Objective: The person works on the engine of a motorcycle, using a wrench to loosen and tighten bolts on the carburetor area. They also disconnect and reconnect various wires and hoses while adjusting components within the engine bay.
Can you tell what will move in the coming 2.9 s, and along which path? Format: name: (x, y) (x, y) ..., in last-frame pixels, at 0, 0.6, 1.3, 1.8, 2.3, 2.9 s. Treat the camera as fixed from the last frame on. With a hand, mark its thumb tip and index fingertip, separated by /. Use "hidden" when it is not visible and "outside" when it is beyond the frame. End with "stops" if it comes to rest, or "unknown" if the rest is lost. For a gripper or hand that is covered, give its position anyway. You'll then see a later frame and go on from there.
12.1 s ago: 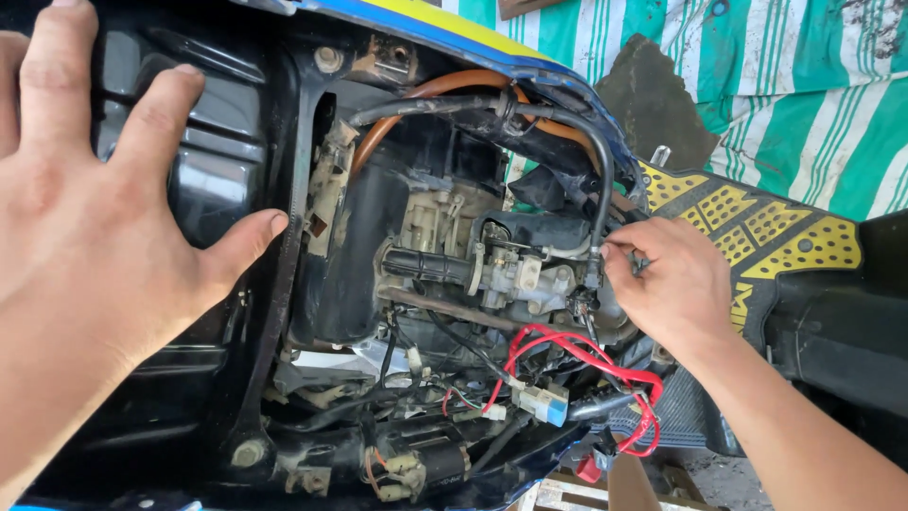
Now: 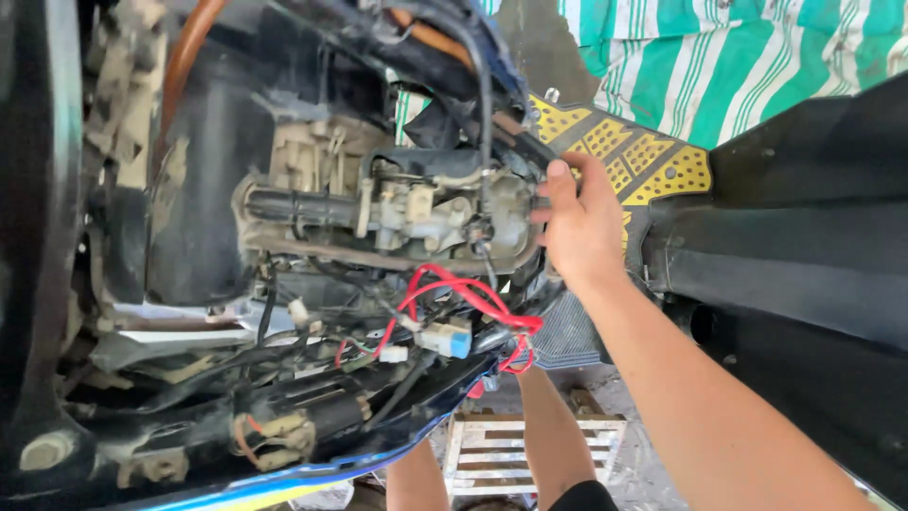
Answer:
red wire bundle with connector: (465, 294) (465, 294) (434, 315) (414, 311) (422, 324) (486, 343)
right hand: (557, 169)/(559, 159) (569, 167)/(559, 164) (562, 182)/(554, 156) (564, 228)/(520, 204) (587, 259)/(511, 236) (576, 349)/(570, 303)

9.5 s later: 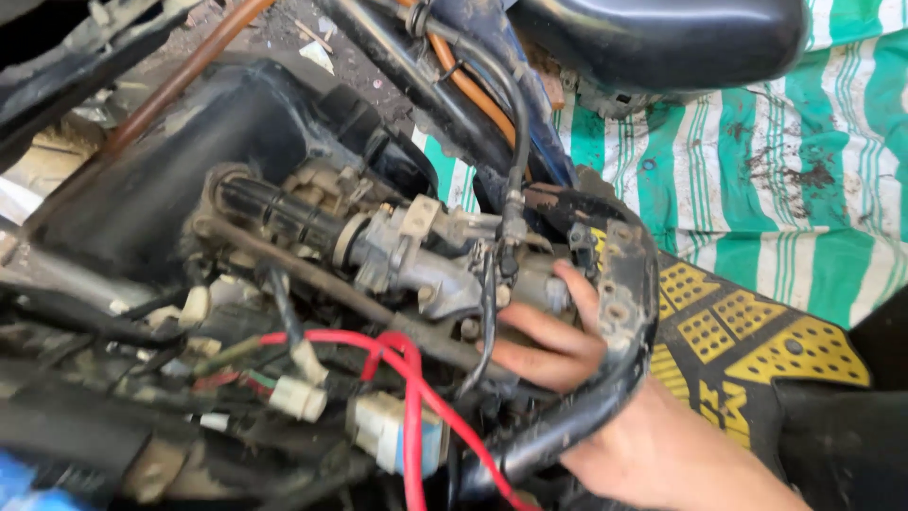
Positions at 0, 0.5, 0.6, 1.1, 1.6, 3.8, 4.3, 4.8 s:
red wire bundle with connector: (404, 369) (404, 369) (404, 369) (410, 345) (385, 205) hidden hidden hidden
right hand: (515, 485)/(487, 383) (506, 450)/(495, 359) (513, 449)/(507, 356) outside/(675, 418) outside outside outside outside

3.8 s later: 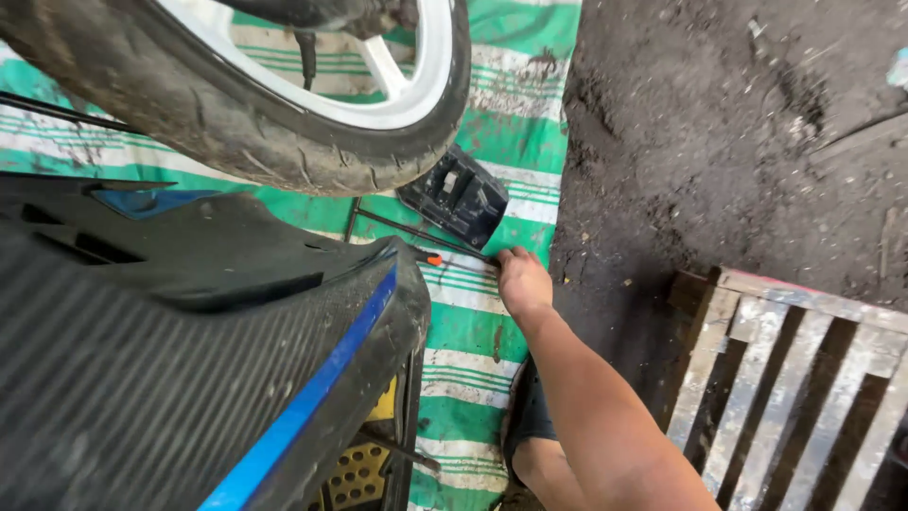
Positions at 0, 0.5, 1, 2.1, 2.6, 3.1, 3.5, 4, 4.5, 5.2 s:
black T-handle socket wrench: (423, 236) (411, 247) (593, 328) hidden outside outside outside outside outside outside
right hand: (502, 271)/(501, 265) (448, 281)/(462, 287) (620, 453)/(620, 432) unknown

